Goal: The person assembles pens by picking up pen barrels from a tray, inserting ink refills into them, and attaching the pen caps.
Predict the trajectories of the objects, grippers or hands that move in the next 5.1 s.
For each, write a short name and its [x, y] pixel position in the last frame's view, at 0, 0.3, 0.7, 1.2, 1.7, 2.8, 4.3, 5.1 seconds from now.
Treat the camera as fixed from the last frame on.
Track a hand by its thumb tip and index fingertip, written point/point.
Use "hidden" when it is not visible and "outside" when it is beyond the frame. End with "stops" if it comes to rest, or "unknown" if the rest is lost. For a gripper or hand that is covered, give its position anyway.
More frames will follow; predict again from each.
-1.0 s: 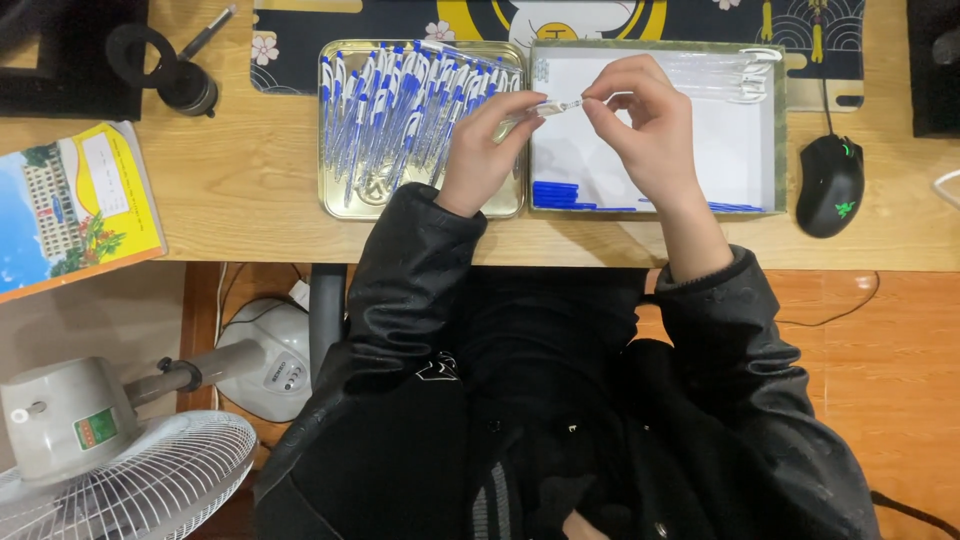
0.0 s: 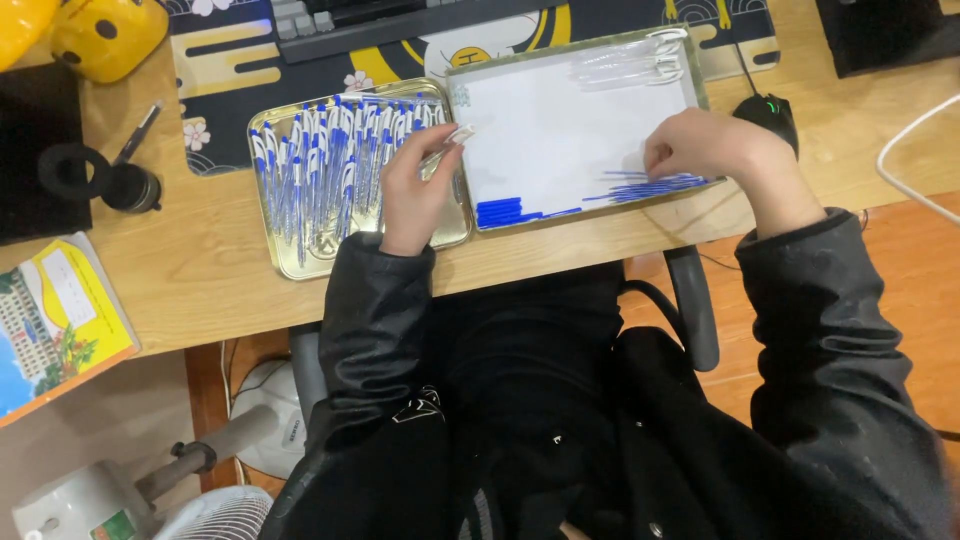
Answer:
thin blue ink refill: hidden [599, 85] [553, 107] [527, 107] [532, 108] hidden hidden hidden
blue pen cap: hidden hidden hidden hidden hidden [498, 183] [501, 136] [499, 143]
left hand: [458, 151]/[457, 128] [454, 152]/[451, 129] [450, 154]/[450, 138] [458, 162]/[457, 149] stops
right hand: [654, 173]/[653, 182] [619, 121]/[608, 123] [552, 109]/[545, 114] [530, 97]/[533, 95] [538, 102]/[538, 97] [513, 185]/[512, 179] [492, 145]/[488, 138] [484, 159]/[481, 115]

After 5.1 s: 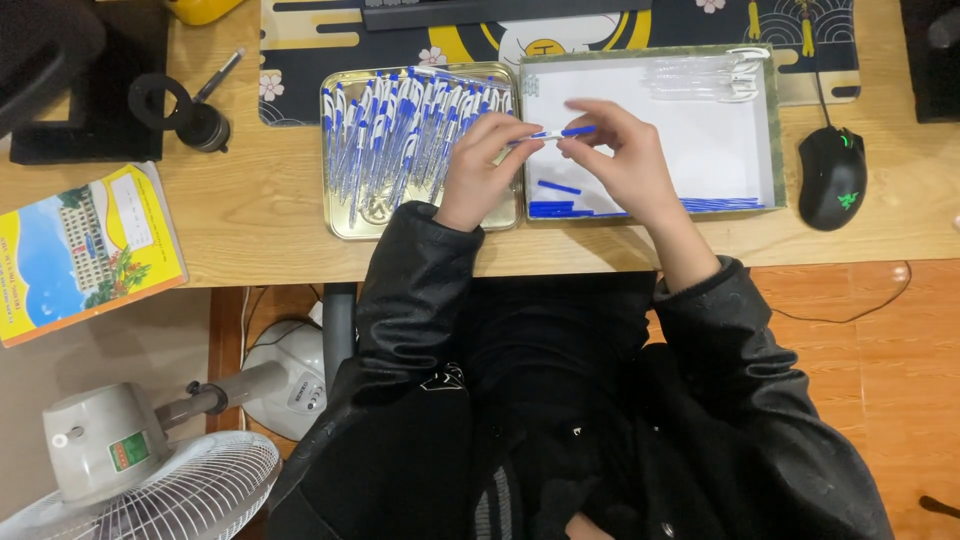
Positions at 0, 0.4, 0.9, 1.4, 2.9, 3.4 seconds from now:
clear pen barrel with white clip: [543, 137] [530, 124] [533, 124] [535, 125] [463, 106] hidden
blue pen cap: [579, 131] [565, 111] [553, 111] [557, 115] hidden hidden
left hand: [539, 142]/[543, 127] [531, 131]/[528, 117] [531, 139]/[531, 112] [530, 140]/[531, 114] [468, 117]/[454, 114] [461, 111]/[461, 92]
right hand: [561, 144]/[567, 100] [598, 138]/[593, 93] [570, 153]/[557, 105] [569, 155]/[561, 107] [596, 148]/[590, 109] [701, 101]/[696, 76]

